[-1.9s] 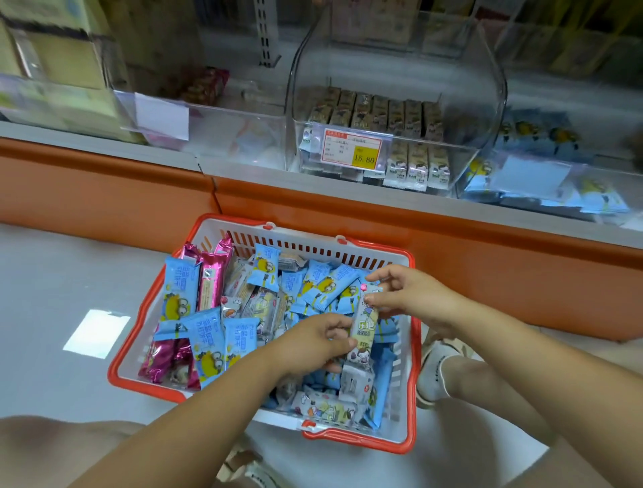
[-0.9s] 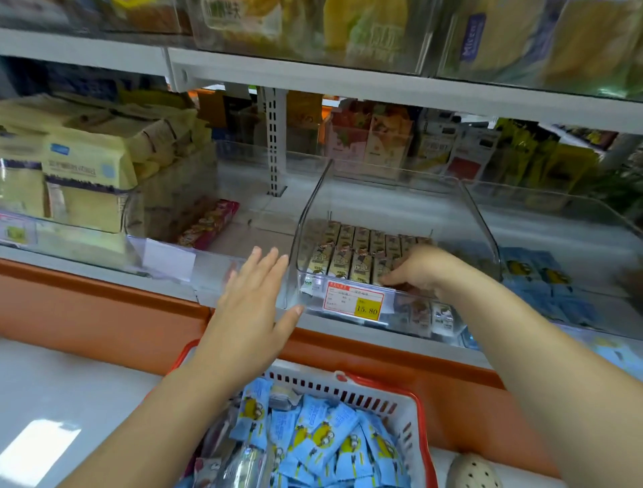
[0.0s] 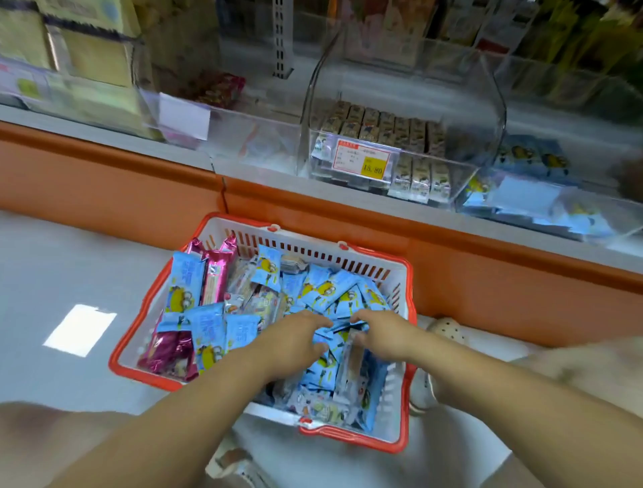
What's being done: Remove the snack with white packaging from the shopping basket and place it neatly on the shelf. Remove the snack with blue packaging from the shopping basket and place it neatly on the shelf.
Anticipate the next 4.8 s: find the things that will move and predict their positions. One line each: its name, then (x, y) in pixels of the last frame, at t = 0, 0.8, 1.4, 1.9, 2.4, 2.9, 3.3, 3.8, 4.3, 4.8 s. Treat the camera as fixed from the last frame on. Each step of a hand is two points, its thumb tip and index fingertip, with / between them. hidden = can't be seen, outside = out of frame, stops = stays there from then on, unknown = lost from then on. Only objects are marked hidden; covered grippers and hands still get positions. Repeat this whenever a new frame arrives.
white snack bar: (351, 370) (347, 301) (379, 178) (411, 135) (404, 148) stops
blue cartoon snack packet: (329, 290) (329, 290) (329, 290) (329, 290) (329, 290) (329, 290) (339, 286) (379, 270) (617, 107) (477, 173)
left hand: (329, 341)/(333, 316) (340, 326)/(344, 305) (360, 210)/(364, 175) (325, 162)/(305, 101) (299, 203)/(300, 158) (322, 298)/(315, 273) (340, 303)/(325, 277) (387, 298)/(382, 254) (524, 142)/(529, 81) (493, 143)/(509, 101)
right hand: (349, 332)/(350, 319) (355, 308)/(342, 277) (385, 173)/(386, 149) (406, 140)/(416, 139) (420, 100)/(422, 77) (371, 286)/(366, 278) (378, 301)/(372, 291) (377, 270)/(380, 260) (614, 106)/(632, 86) (482, 172)/(496, 172)

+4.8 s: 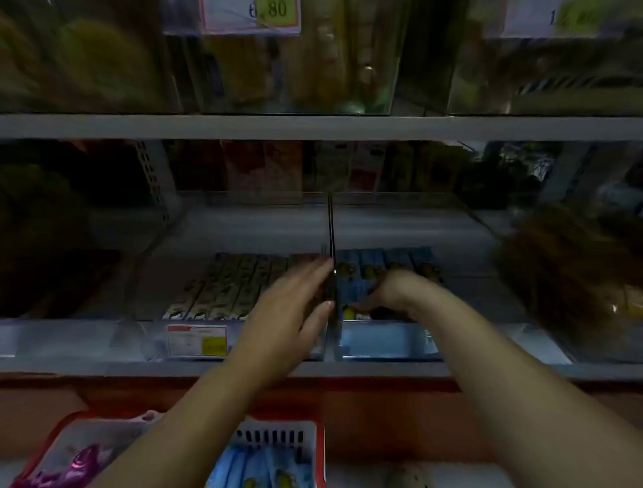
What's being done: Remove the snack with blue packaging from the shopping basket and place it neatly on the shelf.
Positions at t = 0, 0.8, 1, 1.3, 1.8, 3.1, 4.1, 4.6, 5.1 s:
blue cartoon snack packet: hidden outside outside (276, 470) outside (384, 300) hidden hidden hidden
blue cartoon snack packet: hidden hidden hidden hidden hidden hidden (249, 487) outside (297, 347)
left hand: (328, 297)/(330, 255) outside/(249, 474) outside/(249, 475) outside/(240, 475) (222, 482)/(228, 486) (307, 317)/(308, 269) outside outside (269, 371)/(272, 341)
right hand: (352, 308)/(371, 300) (306, 455)/(299, 446) (288, 473)/(285, 461) (278, 482)/(286, 446) outside/(242, 447) (395, 311)/(412, 299) outside outside (308, 351)/(306, 337)

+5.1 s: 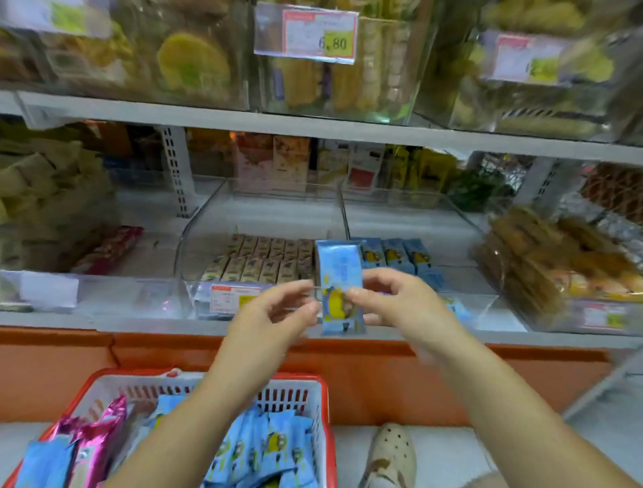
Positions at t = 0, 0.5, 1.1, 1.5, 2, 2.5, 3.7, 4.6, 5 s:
blue cartoon snack packet: (340, 287) (424, 272) (417, 273) stops
blue cartoon snack packet: hidden hidden hidden (223, 431) (202, 435) (216, 422) (444, 279) hidden hidden
blue cartoon snack packet: hidden hidden hidden hidden hidden hidden hidden (284, 432) (268, 437)
left hand: (316, 305)/(317, 285) (358, 256)/(354, 220) (296, 319)/(305, 292) (198, 435)/(202, 406) (175, 450)/(182, 421) (201, 423)/(200, 407) (365, 265)/(360, 222) (217, 461)/(225, 429) (223, 457)/(227, 427)
right hand: (343, 294)/(341, 285) (425, 278)/(435, 272) (429, 230)/(424, 230) (272, 410)/(271, 404) (204, 435)/(221, 437) (222, 429)/(225, 420) (448, 275)/(441, 264) (281, 428)/(295, 415) (253, 443)/(280, 404)

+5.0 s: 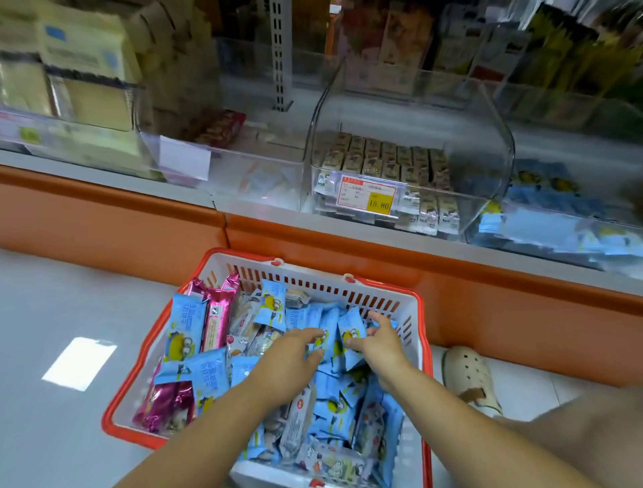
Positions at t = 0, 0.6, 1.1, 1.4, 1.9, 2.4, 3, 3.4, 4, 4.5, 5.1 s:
blue cartoon snack packet: (352, 338) (408, 271) (547, 124) (478, 150) (519, 145) stops
blue cartoon snack packet: hidden hidden hidden hidden hidden (343, 341) (332, 331) (363, 331) (583, 145) (514, 160) hidden
left hand: (324, 345)/(324, 322) (406, 261)/(418, 242) (536, 164)/(534, 111) (531, 163)/(531, 115) (480, 188)/(486, 147) (302, 357)/(303, 324) (304, 336)/(300, 313) (359, 335)/(363, 321) (534, 177)/(544, 119) (530, 171)/(535, 122) (325, 286)/(336, 263)
right hand: (344, 340)/(367, 313) (417, 281)/(419, 248) (545, 126)/(552, 119) (483, 153)/(493, 159) (604, 67)/(605, 55) (346, 337)/(351, 329) (334, 343)/(344, 324) (366, 351)/(366, 325) (569, 153)/(578, 148) (512, 161)/(523, 171) (420, 238)/(414, 229)

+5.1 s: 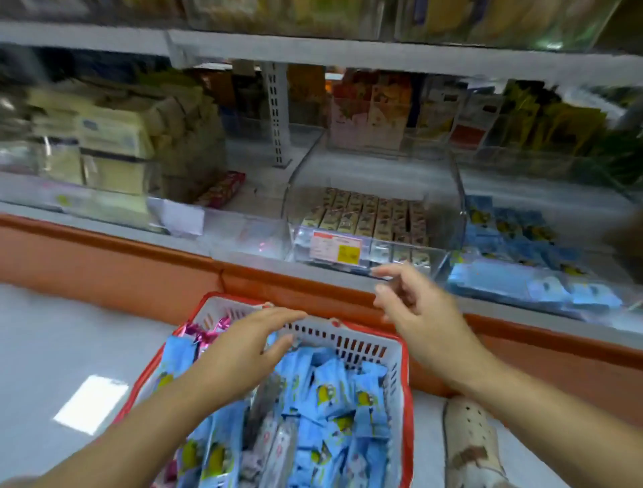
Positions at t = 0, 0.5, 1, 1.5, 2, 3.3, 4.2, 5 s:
blue cartoon snack packet: (221, 448) (191, 469) (208, 429) (325, 364) (551, 193) hidden hidden hidden
blue cartoon snack packet: (250, 352) (250, 352) (250, 352) (250, 352) (250, 352) (250, 352) (268, 352) (531, 209)
left hand: (288, 339)/(300, 316) (190, 400)/(203, 384) (212, 400)/(210, 367) (324, 344)/(332, 335) (481, 218)/(481, 172) (259, 380)/(264, 355) (244, 357)/(237, 340) (476, 234)/(474, 196)
right hand: (365, 294)/(358, 287) (225, 422)/(242, 421) (226, 413)/(239, 402) (328, 361)/(327, 342) (543, 198)/(559, 194) (334, 384)/(335, 375) (273, 368)/(274, 371) (540, 224)/(544, 219)

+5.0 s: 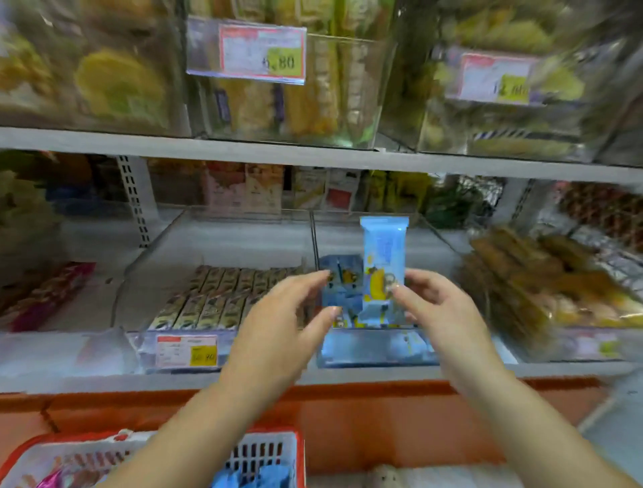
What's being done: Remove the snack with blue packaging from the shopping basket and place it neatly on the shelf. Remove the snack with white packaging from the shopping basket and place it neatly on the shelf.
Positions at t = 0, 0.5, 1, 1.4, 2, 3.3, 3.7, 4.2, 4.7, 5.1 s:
blue cartoon snack packet: (383, 270) (405, 267) (386, 266) hidden hidden hidden hidden hidden hidden hidden
white snack bar: hidden hidden outside outside outside (280, 305) (269, 311) (252, 322) stops
white snack bar: hidden hidden hidden outside outside outside outside outside outside (144, 441)
left hand: (336, 304)/(330, 265) (336, 277)/(335, 245) (298, 309)/(302, 273) outside outside (152, 340)/(115, 280) (120, 401)/(116, 349) outside outside outside/(138, 430)
right hand: (392, 283)/(395, 277) (420, 263)/(425, 267) (387, 275)/(379, 265) outside outside/(204, 487) (273, 316)/(278, 294) (201, 305)/(191, 298) outside outside (170, 417)/(165, 390)

